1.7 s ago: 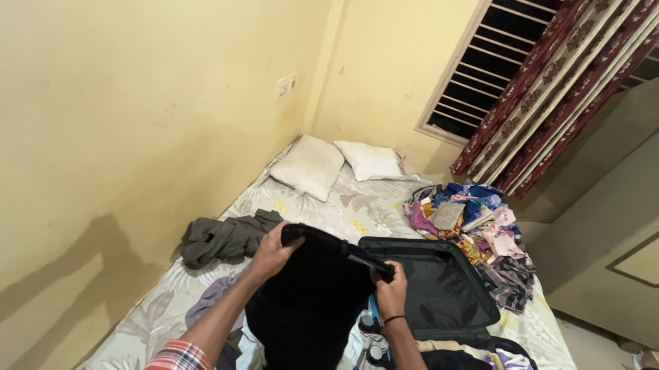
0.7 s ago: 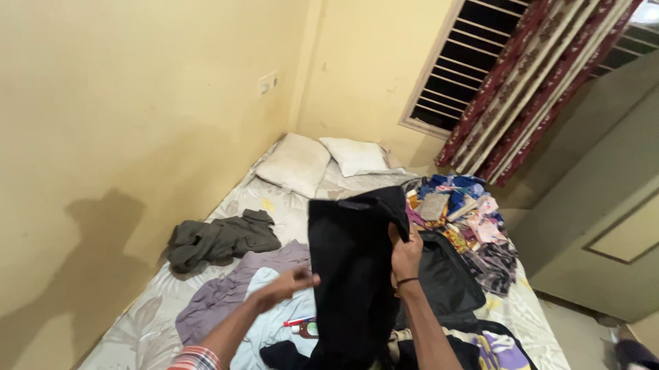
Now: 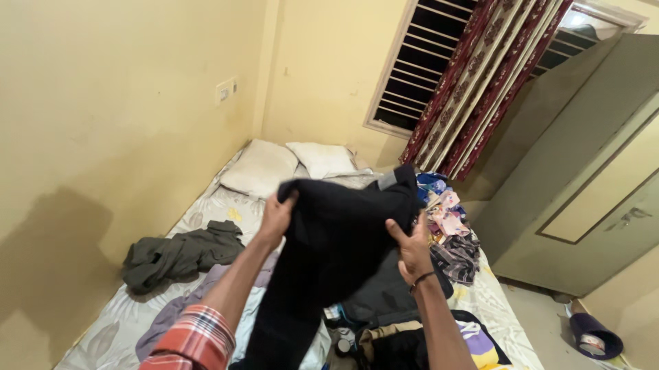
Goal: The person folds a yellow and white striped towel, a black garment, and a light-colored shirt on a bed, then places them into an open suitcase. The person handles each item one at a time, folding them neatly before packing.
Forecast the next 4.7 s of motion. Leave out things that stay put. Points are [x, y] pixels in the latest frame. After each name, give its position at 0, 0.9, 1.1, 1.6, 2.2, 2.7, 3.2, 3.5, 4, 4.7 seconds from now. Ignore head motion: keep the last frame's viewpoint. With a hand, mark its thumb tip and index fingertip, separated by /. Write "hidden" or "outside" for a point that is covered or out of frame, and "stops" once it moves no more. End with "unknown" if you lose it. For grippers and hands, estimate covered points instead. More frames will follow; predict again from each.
black trousers: [329, 247] [281, 251] [284, 257] [304, 247] [318, 250] [329, 217] [311, 263] [289, 306] [283, 305] [287, 315]
left hand: [298, 191]/[303, 191] [274, 211]/[268, 181] [268, 222]/[269, 191] [275, 180]/[258, 148] [297, 322]/[266, 312] [287, 206]/[313, 199] [249, 258]/[257, 258] [228, 268]/[231, 276] [252, 301]/[256, 314] [252, 288]/[250, 262]
right hand: [391, 220]/[418, 205] [342, 216]/[372, 190] [344, 220]/[371, 194] [349, 225]/[358, 210] [360, 219]/[367, 208] [374, 208]/[377, 196] [345, 254]/[351, 240] [320, 292]/[322, 280] [326, 298]/[324, 283] [339, 288]/[354, 274]

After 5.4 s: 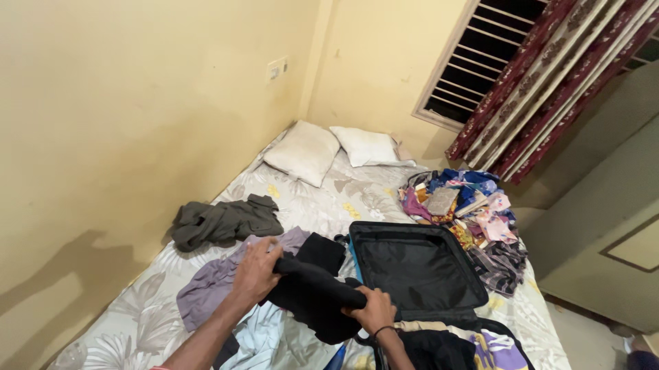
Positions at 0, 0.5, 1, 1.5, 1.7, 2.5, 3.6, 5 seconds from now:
black trousers: [314, 293] [307, 311] [305, 287] [307, 262] [314, 257] [319, 249] [304, 252] [298, 261]
left hand: [278, 272]/[278, 256] [295, 264]/[306, 256] [284, 264]/[267, 240] [279, 228]/[277, 218] [287, 214]/[300, 219] [299, 223]/[323, 233] [282, 204]/[293, 207] [285, 238]/[298, 247]
right hand: [342, 316]/[352, 294] [317, 322]/[324, 278] [316, 297]/[313, 291] [331, 263]/[316, 269] [343, 258]/[331, 260] [346, 246]/[321, 245] [341, 253]/[330, 254] [327, 258]/[334, 248]

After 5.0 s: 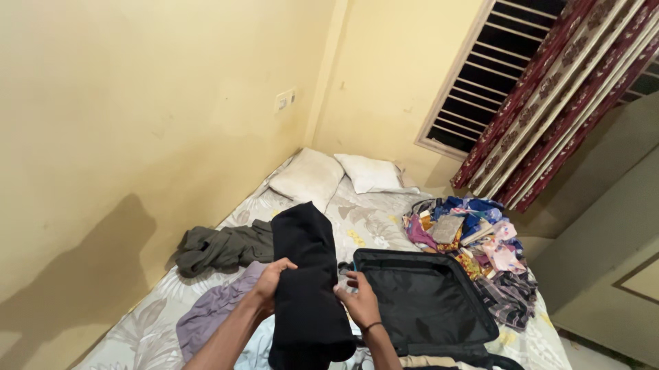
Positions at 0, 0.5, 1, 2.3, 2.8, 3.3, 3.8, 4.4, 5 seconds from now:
black trousers: [307, 288] [306, 281] [314, 295] [315, 295] [294, 278] [298, 299] [308, 343] [334, 335] [325, 322]
left hand: [294, 263]/[307, 273] [346, 254]/[341, 245] [299, 255]/[309, 267] [299, 277]/[304, 261] [295, 279]/[281, 256] [323, 318]/[323, 278] outside/[348, 336] [335, 336]/[323, 305] [297, 298]/[314, 308]
right hand: [335, 285]/[343, 275] [319, 299]/[329, 270] [340, 298]/[332, 288] [351, 293]/[350, 289] [331, 304]/[331, 293] [324, 301]/[347, 290] [349, 323]/[329, 332] [367, 316]/[344, 324] [371, 302]/[345, 314]

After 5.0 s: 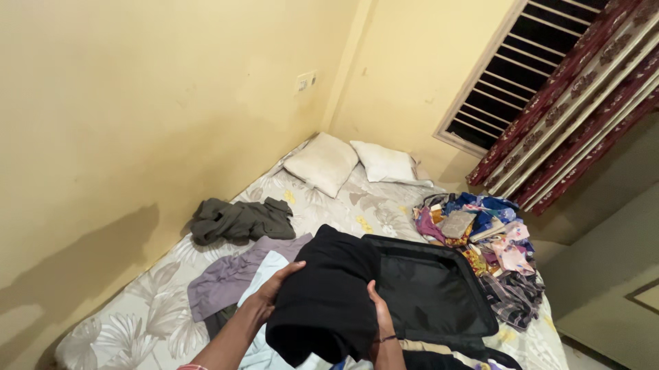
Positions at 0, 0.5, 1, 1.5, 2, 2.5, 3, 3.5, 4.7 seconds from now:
black trousers: [327, 293] [312, 270] [305, 264] [314, 288] [318, 292] [314, 299] [314, 290] [324, 272] [339, 294]
left hand: [303, 266]/[318, 278] [306, 259]/[311, 244] [322, 298]/[336, 261] [307, 265]/[293, 248] [301, 283]/[304, 273] [296, 291]/[305, 266] [298, 282]/[304, 270] [316, 278]/[308, 265] [340, 317]/[320, 304]
right hand: [373, 281]/[347, 289] [367, 277]/[371, 277] [342, 265]/[332, 264] [352, 278]/[335, 277] [359, 276]/[358, 279] [359, 281]/[364, 282] [354, 282]/[370, 275] [365, 319]/[357, 330] [365, 330]/[348, 325]

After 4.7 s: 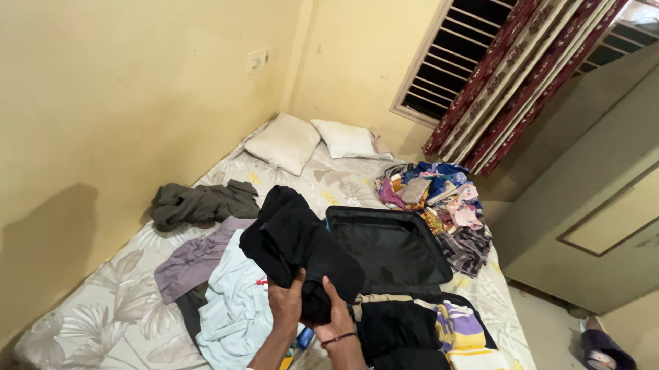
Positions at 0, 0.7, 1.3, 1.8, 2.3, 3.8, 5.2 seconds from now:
black trousers: [301, 252] [315, 270] [318, 280] [336, 291] [363, 313] [397, 335] [392, 330]
left hand: [302, 270]/[283, 263] [269, 261]/[270, 253] [289, 271]/[280, 264] [310, 283]/[303, 274] [333, 305]/[320, 283] [380, 344]/[369, 317] [361, 346]/[373, 327]
right hand: [327, 279]/[312, 279] [337, 298]/[354, 283] [352, 303]/[373, 284] [363, 314]/[377, 300] [390, 332]/[396, 321] [437, 339]/[443, 337] [413, 336]/[409, 310]

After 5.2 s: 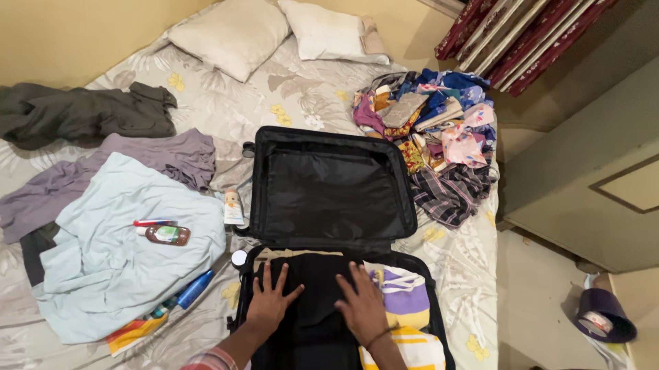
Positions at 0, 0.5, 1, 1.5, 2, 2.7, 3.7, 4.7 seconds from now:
left hand: [281, 306]/[303, 285] [294, 333]/[299, 290] [286, 312]/[302, 285] [284, 302]/[303, 281] [282, 330]/[303, 284] [284, 322]/[294, 277] [285, 326]/[309, 281] [287, 311]/[309, 281]
right hand: [342, 305]/[343, 276] [338, 339]/[342, 277] [341, 303]/[339, 273] [339, 296]/[337, 272] [340, 332]/[345, 278] [348, 313]/[343, 289] [352, 309]/[339, 279] [349, 315]/[337, 283]

